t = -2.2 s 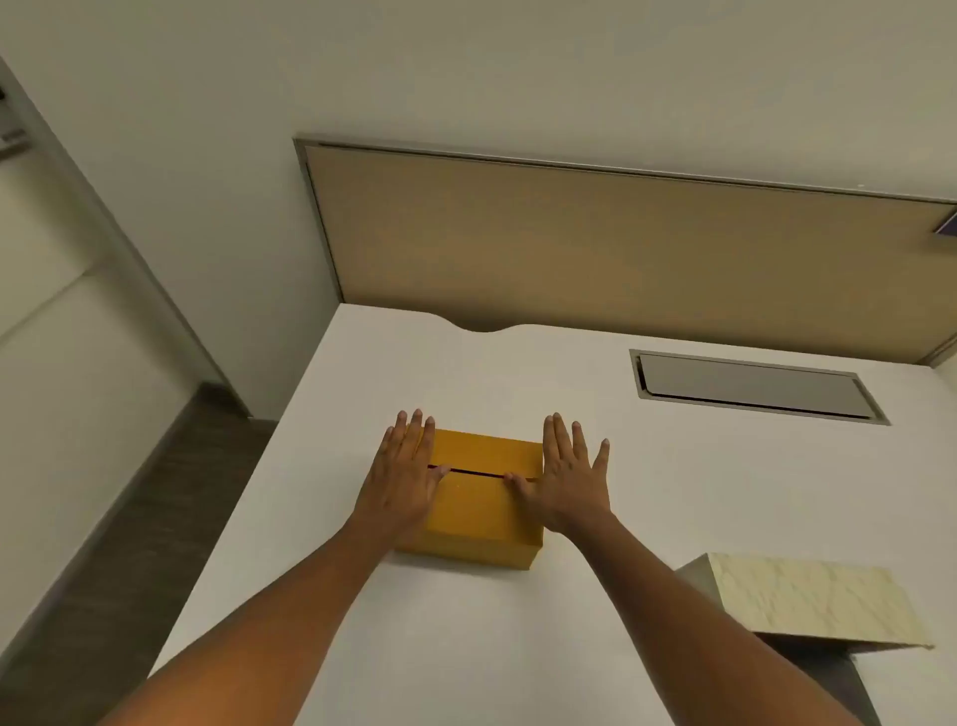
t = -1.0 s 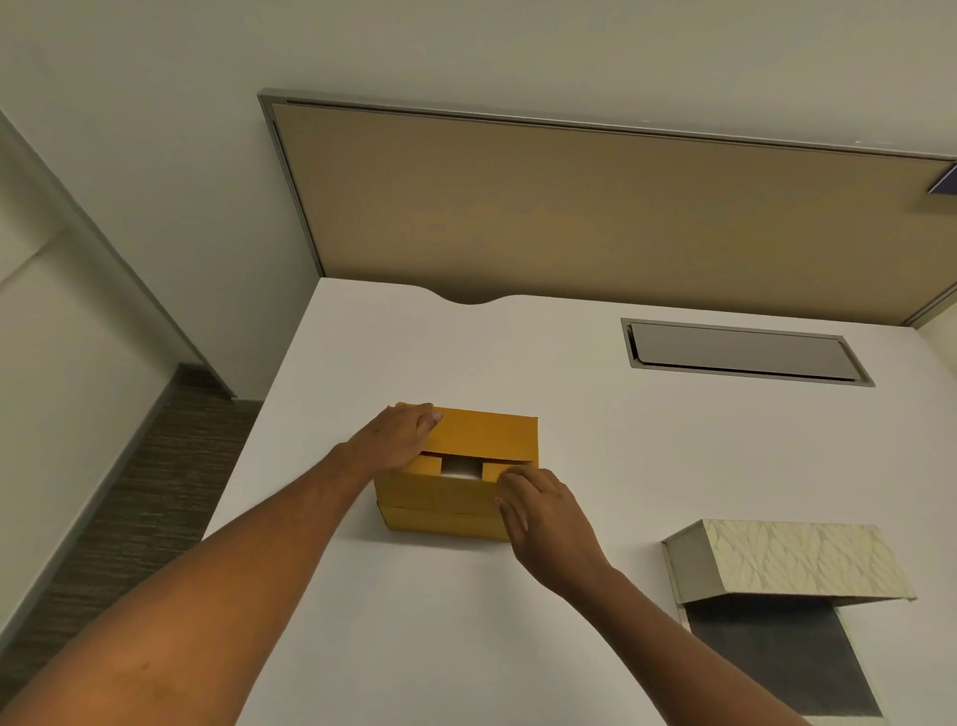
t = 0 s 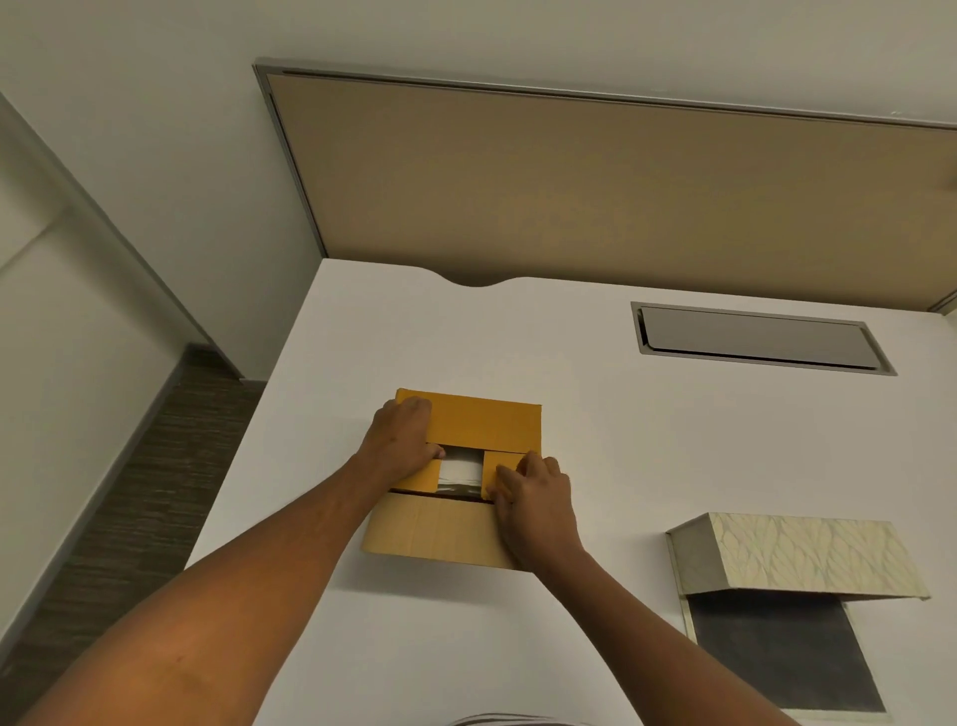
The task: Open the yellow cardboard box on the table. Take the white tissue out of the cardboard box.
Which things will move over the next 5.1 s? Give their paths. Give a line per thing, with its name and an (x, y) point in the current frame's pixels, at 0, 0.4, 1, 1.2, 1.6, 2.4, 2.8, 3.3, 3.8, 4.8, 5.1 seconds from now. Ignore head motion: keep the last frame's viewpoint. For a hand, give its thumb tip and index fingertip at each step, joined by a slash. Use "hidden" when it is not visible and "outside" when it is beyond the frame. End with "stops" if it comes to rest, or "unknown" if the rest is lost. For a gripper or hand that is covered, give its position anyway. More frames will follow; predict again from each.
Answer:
yellow cardboard box: (461, 479) (459, 477) (462, 456) (462, 455) (462, 460) stops
left hand: (448, 448)/(426, 414) (452, 425)/(444, 367) (450, 357)/(432, 335) (476, 385)/(435, 348) (466, 414)/(431, 358) (449, 399)/(418, 357) (370, 416)/(338, 403) (373, 434)/(383, 430) (440, 451)/(441, 411) (416, 486)/(435, 434) (418, 488)/(434, 432)
right hand: (495, 483)/(499, 478) (486, 513)/(493, 485) (483, 521)/(481, 493) (480, 494)/(483, 480) (510, 480)/(508, 464) (536, 481)/(557, 477) (535, 481)/(549, 459) (535, 482)/(548, 457) (491, 472)/(505, 420) (500, 491)/(496, 451) (492, 487)/(493, 451)

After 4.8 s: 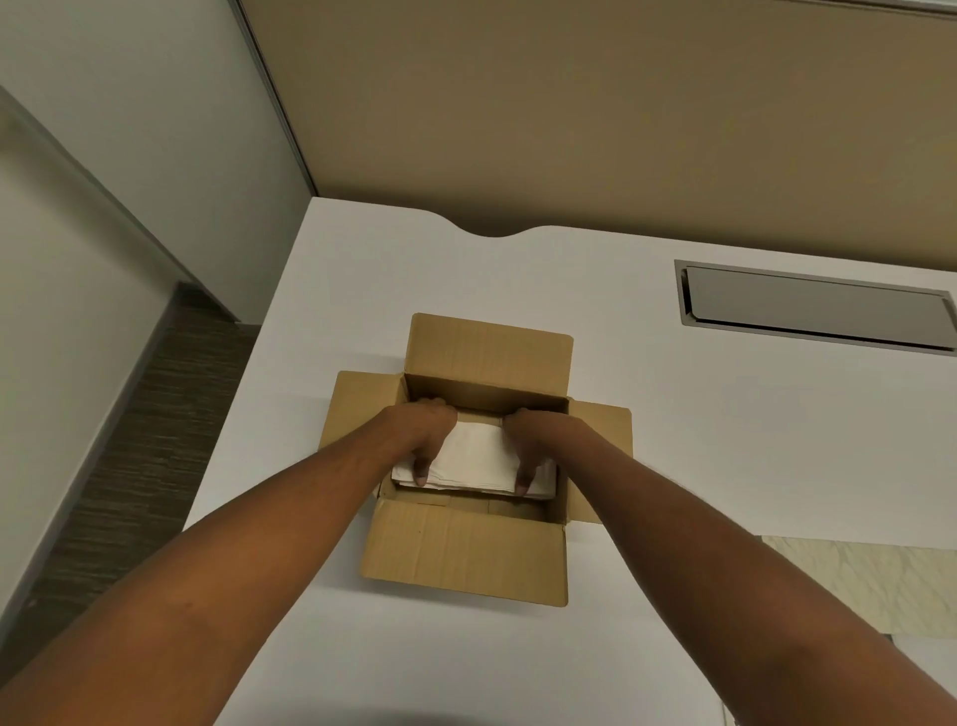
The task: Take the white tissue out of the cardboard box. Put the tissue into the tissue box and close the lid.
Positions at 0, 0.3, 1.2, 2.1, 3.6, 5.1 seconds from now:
stack of white tissues: (476, 458) (476, 461) (481, 471) (491, 462) (579, 506) (866, 703)
left hand: (421, 485)/(443, 420) (425, 486)/(442, 416) (420, 491)/(448, 429) (432, 486)/(460, 441) (496, 483)/(502, 443) (775, 696)/(727, 633)
right hand: (517, 491)/(513, 440) (508, 487)/(509, 439) (480, 469)/(496, 458) (490, 449)/(502, 460) (644, 444)/(638, 444) (927, 681)/(904, 664)

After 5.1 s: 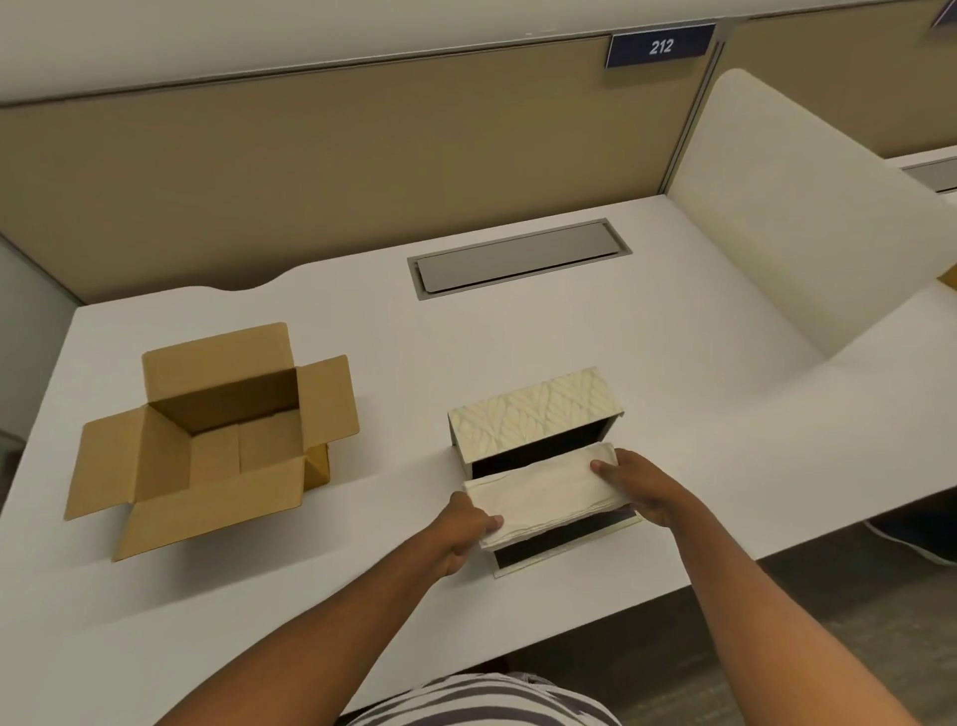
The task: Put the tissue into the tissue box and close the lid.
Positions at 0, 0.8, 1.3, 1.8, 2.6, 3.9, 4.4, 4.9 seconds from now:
cream patterned tissue box: (538, 455) (538, 455) (538, 455) (538, 455) (538, 455) (547, 458) (555, 475) (556, 484)
left hand: (505, 526)/(481, 504) (516, 519)/(482, 502) (510, 513)/(474, 501) (506, 507)/(467, 495) (481, 487)/(461, 502) (477, 449)/(465, 423) (491, 485)/(475, 460) (513, 539)/(495, 516)
right hand: (588, 463)/(592, 464) (596, 459)/(604, 458) (594, 459)/(609, 457) (597, 463)/(610, 448) (625, 427)/(642, 420) (605, 400)/(593, 381) (624, 434)/(610, 408) (647, 492)/(639, 469)

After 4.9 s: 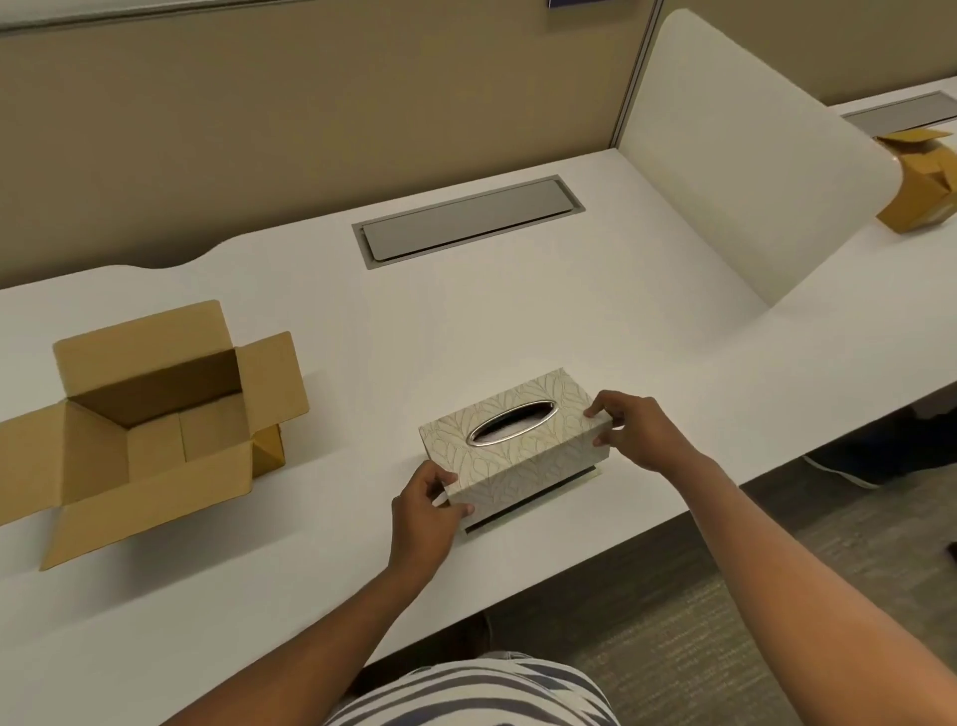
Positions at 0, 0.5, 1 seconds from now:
left hand: (474, 504)/(455, 484) (486, 533)/(472, 520) (479, 548)/(477, 525)
right hand: (603, 447)/(595, 426) (615, 467)/(601, 457) (609, 470)/(596, 456)

